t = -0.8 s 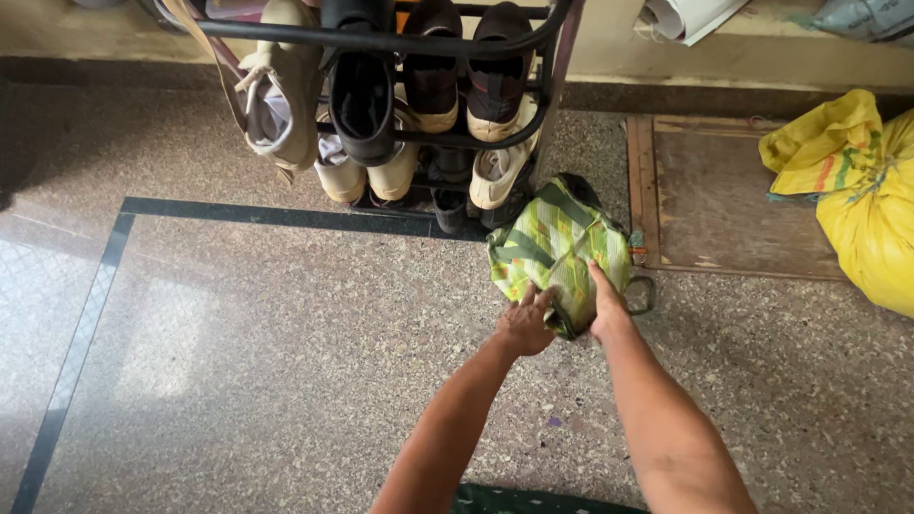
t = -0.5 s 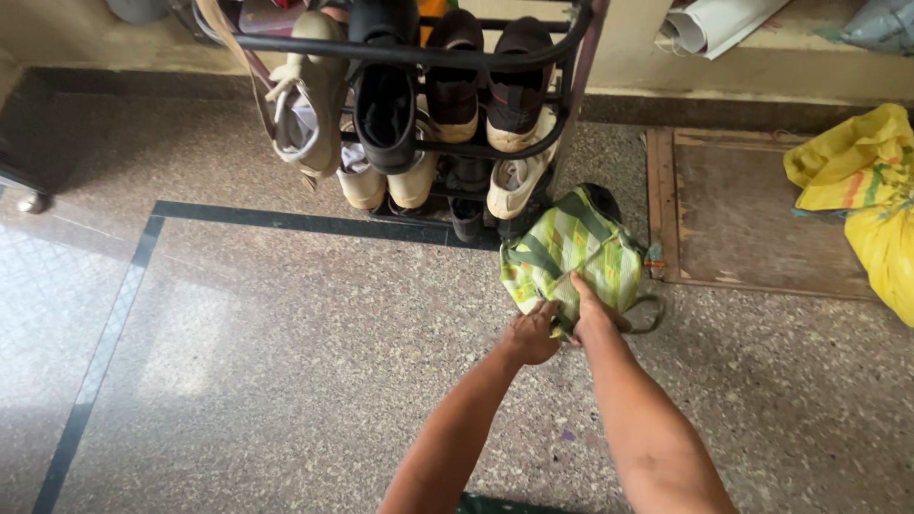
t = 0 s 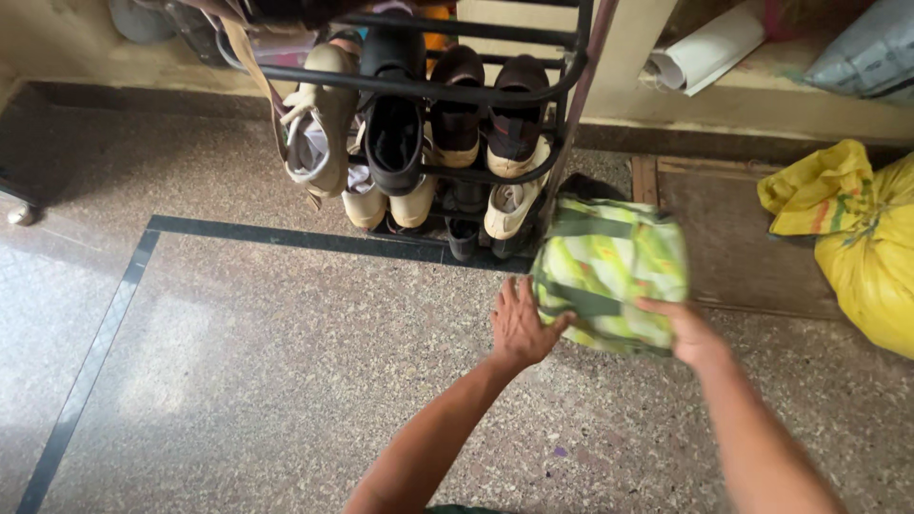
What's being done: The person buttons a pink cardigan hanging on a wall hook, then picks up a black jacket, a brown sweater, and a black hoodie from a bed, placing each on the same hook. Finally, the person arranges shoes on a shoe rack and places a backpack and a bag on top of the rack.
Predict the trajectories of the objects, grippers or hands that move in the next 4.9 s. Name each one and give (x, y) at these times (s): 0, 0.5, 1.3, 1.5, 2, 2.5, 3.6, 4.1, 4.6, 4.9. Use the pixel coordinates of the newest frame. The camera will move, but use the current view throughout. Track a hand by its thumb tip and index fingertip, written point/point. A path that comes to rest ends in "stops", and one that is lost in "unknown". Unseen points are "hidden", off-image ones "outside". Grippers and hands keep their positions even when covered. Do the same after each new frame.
green patterned cloth bag: (611, 274) (627, 225) (405, 91) (396, 52) (383, 82) (401, 71) (373, 72) (398, 91) stops
left hand: (572, 323)/(529, 280) (554, 273)/(524, 235) (371, 94)/(362, 94) (354, 37)/(375, 44) (421, 155)/(304, 106) (430, 147)/(343, 54) (390, 176)/(396, 80) (407, 122)/outside (333, 36)/outside (328, 42)/outside
right hand: (637, 305)/(637, 290) (714, 253)/(685, 173) (504, 89)/outside (496, 74)/(545, 27) (484, 85)/(519, 22) (496, 78)/(515, 53) outside outside outside outside

